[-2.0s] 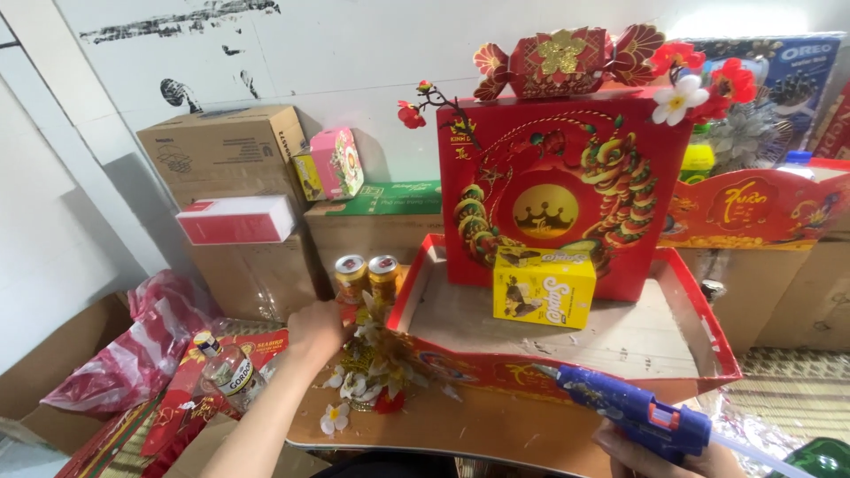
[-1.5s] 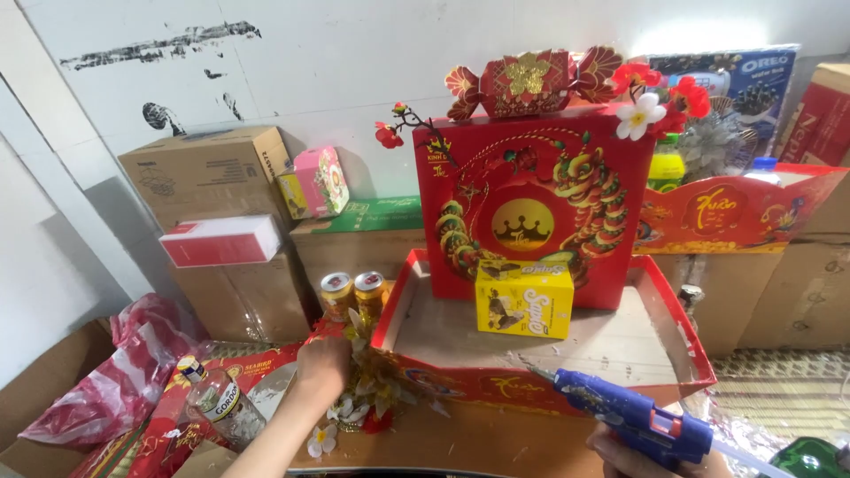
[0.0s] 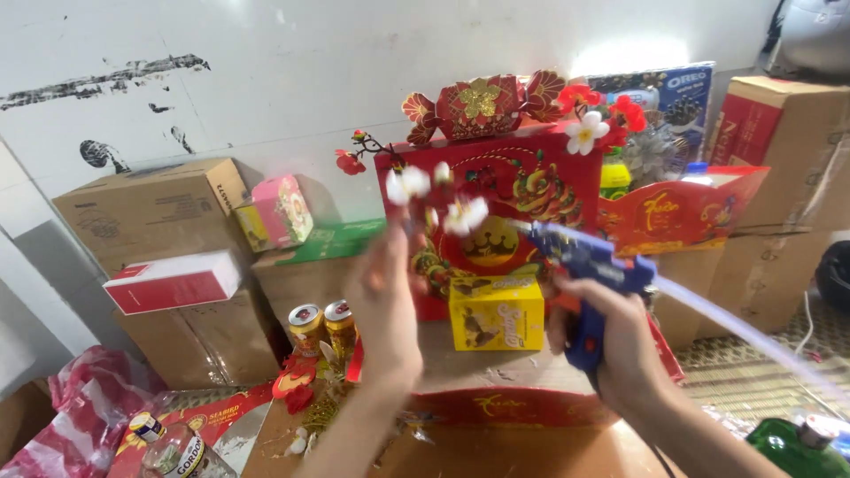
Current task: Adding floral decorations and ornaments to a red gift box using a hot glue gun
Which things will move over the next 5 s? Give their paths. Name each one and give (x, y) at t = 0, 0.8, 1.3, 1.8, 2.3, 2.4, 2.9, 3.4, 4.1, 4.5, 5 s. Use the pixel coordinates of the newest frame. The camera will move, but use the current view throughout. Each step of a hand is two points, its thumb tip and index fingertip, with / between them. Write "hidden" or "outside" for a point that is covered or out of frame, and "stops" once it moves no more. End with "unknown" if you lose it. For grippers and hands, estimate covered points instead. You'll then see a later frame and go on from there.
blue hot glue gun: (594, 270) (583, 289) (561, 306) (554, 307) (552, 308) (551, 308) (553, 309) (551, 309) (551, 309) (548, 311) (567, 308)
white artificial blossom sprig: (434, 202) (443, 259) (438, 255) (439, 254) (438, 254) (436, 253) (431, 253) (421, 252) (414, 249) (408, 249) (417, 251)
left hand: (399, 232)/(406, 225) (447, 302)/(458, 288) (459, 295)/(472, 289) (459, 297)/(466, 285) (460, 297)/(464, 286) (459, 297)/(463, 283) (458, 304)/(452, 281) (446, 297)/(445, 280) (440, 294)/(438, 279) (437, 295)/(432, 276) (439, 296)/(442, 282)
right hand: (563, 280)/(550, 300) (550, 299)/(528, 312) (527, 323)/(520, 349) (521, 326)/(525, 363) (520, 330)/(529, 367) (520, 330)/(530, 367) (521, 333)/(536, 365) (520, 334)/(546, 369) (521, 335)/(551, 371) (519, 333)/(531, 359) (535, 325)/(525, 351)

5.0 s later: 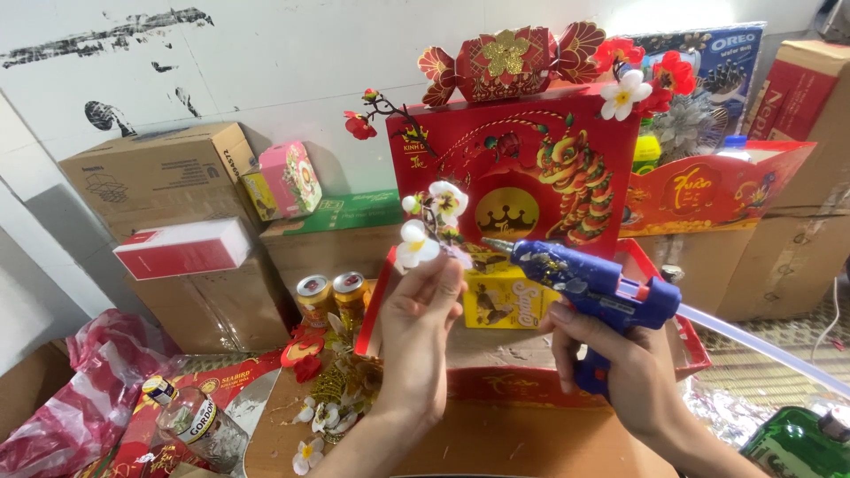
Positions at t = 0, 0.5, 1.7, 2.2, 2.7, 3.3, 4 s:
white artificial blossom sprig: (430, 224) (450, 225) (455, 226) (446, 222) (437, 221) (434, 215) (423, 225)
left hand: (453, 273)/(456, 259) (471, 276)/(476, 257) (475, 278)/(477, 267) (464, 275)/(471, 257) (457, 272)/(458, 255) (452, 268)/(455, 249) (451, 269)/(451, 252)
right hand: (557, 307)/(544, 334) (552, 313)/(554, 337) (547, 316)/(560, 348) (550, 317)/(546, 341) (547, 321)/(553, 342) (544, 320)/(556, 354) (545, 325)/(548, 344)

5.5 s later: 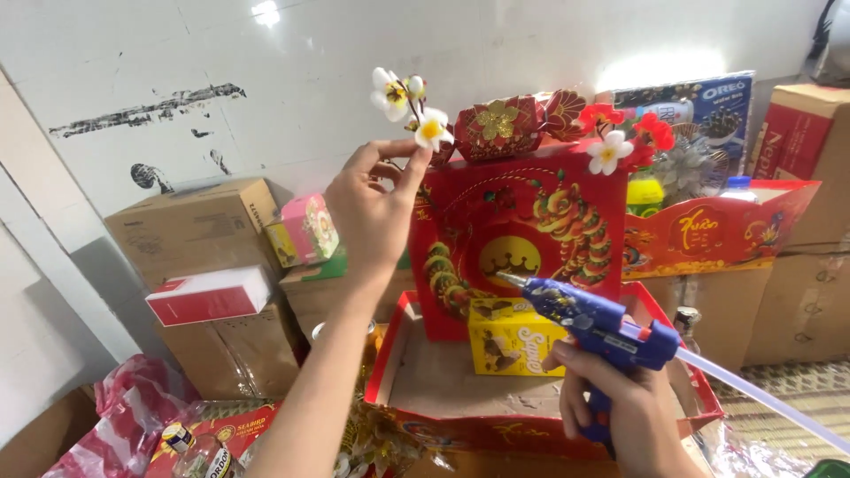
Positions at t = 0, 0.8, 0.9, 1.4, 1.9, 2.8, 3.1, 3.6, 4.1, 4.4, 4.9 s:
blue hot glue gun: (602, 331) (628, 323) (627, 321) (626, 322) (621, 321) (608, 320) stops
white artificial blossom sprig: (410, 109) (441, 164) (438, 166) (402, 180) (388, 184) stops
left hand: (429, 152)/(423, 152) (451, 194)/(443, 192) (451, 196)/(441, 194) (423, 207)/(416, 208) (408, 206)/(405, 212) (413, 213)/(409, 210) (414, 213)/(408, 209) (410, 211)/(408, 210) (410, 211)/(393, 210) (412, 212)/(410, 202) (411, 215)/(410, 206)
right hand: (556, 348)/(557, 367) (589, 332)/(579, 358) (586, 332)/(576, 359) (585, 330)/(577, 356) (579, 330)/(567, 360) (573, 330)/(563, 361) stops

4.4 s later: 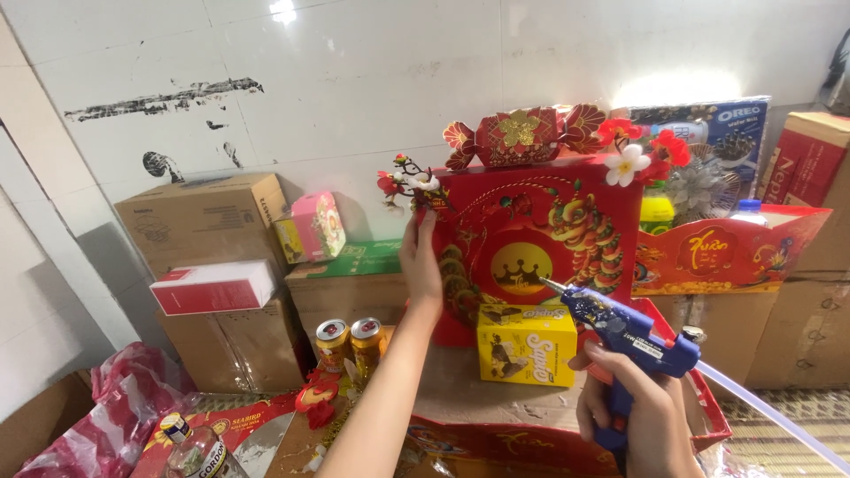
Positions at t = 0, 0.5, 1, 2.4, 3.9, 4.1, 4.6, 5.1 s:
left hand: (429, 215)/(425, 205) (428, 218)/(426, 209) (426, 218)/(428, 208) (418, 211)/(426, 205) (408, 218)/(412, 208) (412, 215)/(413, 210) (422, 214)/(423, 205) (424, 213)/(424, 204)

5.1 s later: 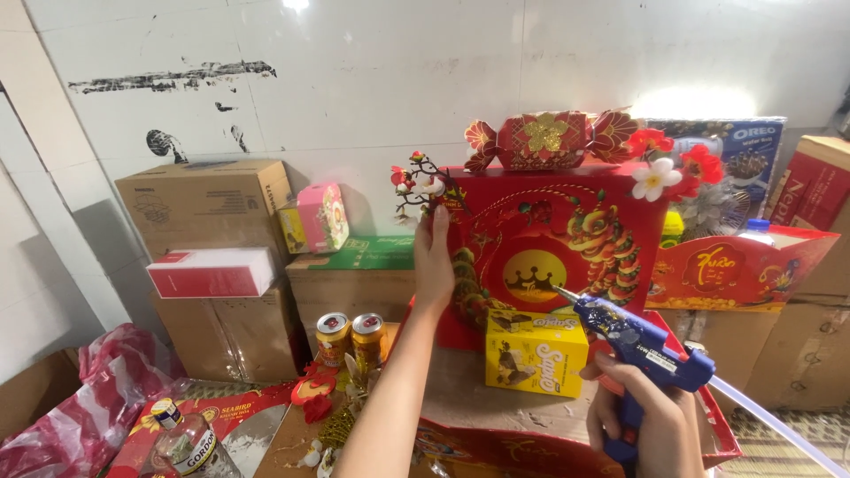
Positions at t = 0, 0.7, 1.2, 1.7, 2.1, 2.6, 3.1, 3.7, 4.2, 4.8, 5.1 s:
blue hot glue gun: (639, 347) (639, 347) (636, 347) (639, 346) (638, 346) (634, 348) (637, 348) (642, 349) (585, 296) (500, 228) (498, 229)
right hand: (597, 355)/(584, 386) (601, 353)/(585, 383) (601, 353)/(588, 385) (602, 353)/(586, 382) (601, 354)/(588, 384) (596, 355)/(586, 382) (602, 354)/(586, 382) (605, 355)/(591, 384) (550, 314)/(547, 329) (477, 249)/(479, 276) (476, 249)/(480, 277)

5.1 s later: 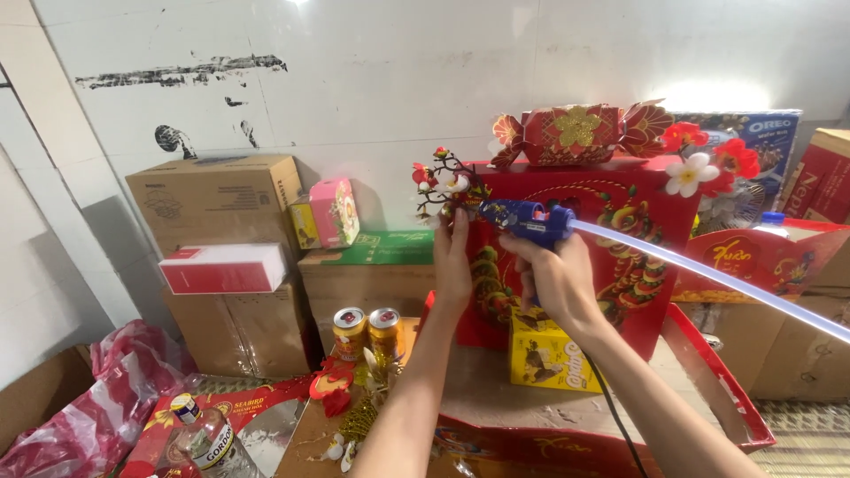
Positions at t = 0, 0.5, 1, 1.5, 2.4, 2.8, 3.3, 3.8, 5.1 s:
blue hot glue gun: (529, 223) (534, 227) (570, 280) (625, 299) (646, 301) (725, 302) (715, 301) (697, 299) (697, 298)
left hand: (474, 196)/(452, 198) (471, 199)/(456, 196) (463, 215)/(468, 202) (467, 212)/(468, 201) (467, 212)/(466, 201) (466, 212)/(464, 202) (468, 212)/(468, 203) (467, 212)/(467, 204) (457, 230)/(454, 224)
right hand: (507, 244)/(511, 272) (511, 249)/(516, 275) (535, 295)/(528, 315) (586, 309)/(573, 331) (606, 312)/(592, 331) (677, 305)/(640, 317) (674, 304)/(634, 322) (664, 303)/(625, 321) (662, 304)/(626, 324)

